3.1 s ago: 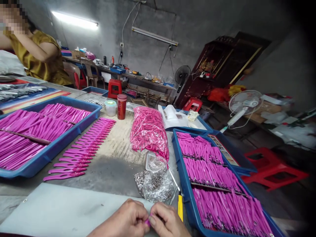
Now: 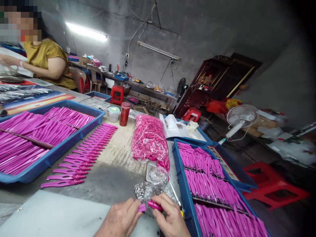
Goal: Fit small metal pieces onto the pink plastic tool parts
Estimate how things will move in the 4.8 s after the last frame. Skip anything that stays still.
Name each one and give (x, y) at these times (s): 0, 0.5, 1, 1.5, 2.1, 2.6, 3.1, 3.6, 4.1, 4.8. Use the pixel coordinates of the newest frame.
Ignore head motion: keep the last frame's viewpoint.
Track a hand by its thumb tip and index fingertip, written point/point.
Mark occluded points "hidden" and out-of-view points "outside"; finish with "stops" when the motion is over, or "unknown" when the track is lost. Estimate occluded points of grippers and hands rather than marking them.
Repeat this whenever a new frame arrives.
pink plastic tool handle: (142, 208) (143, 213) (142, 222) (143, 230) (146, 230) (146, 224) (146, 224) (145, 223) hidden hidden
glossy dark pink plastic tip piece: (155, 206) (153, 213) (151, 223) (150, 230) (153, 229) (153, 225) (153, 224) (151, 222) (147, 218) (147, 219)
left hand: (139, 210)/(141, 209) (141, 215)/(140, 215) (142, 222)/(140, 227) (141, 229)/(141, 236) (142, 229)/(142, 235) (145, 226)/(145, 231) (146, 225)/(145, 230) (143, 223)/(143, 228) (141, 218)/(139, 223) (140, 218)/(140, 224)
right hand: (155, 209)/(148, 204) (154, 216)/(147, 213) (150, 225)/(144, 225) (145, 233)/(141, 235) (150, 234)/(145, 236) (152, 227)/(146, 225) (151, 228)/(145, 226) (149, 224)/(144, 225) (162, 197)/(157, 200) (160, 197)/(156, 200)

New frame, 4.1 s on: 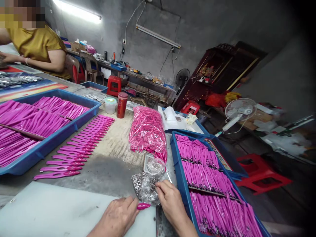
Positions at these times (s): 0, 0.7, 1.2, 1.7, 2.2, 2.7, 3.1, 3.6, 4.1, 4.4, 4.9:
right hand: (159, 186)/(153, 189) (157, 187)/(153, 189) (157, 184)/(154, 191) (148, 203)/(147, 214) (150, 205)/(145, 214) (149, 199)/(149, 206) (157, 184)/(154, 190) (157, 186)/(153, 188) (157, 186)/(153, 192) stops

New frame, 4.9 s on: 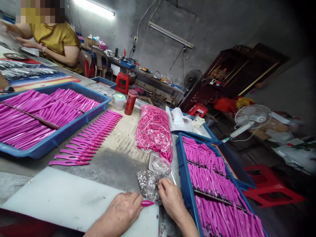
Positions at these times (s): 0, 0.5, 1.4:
right hand: (161, 183)/(158, 190) (161, 182)/(160, 191) (159, 211)/(156, 219)

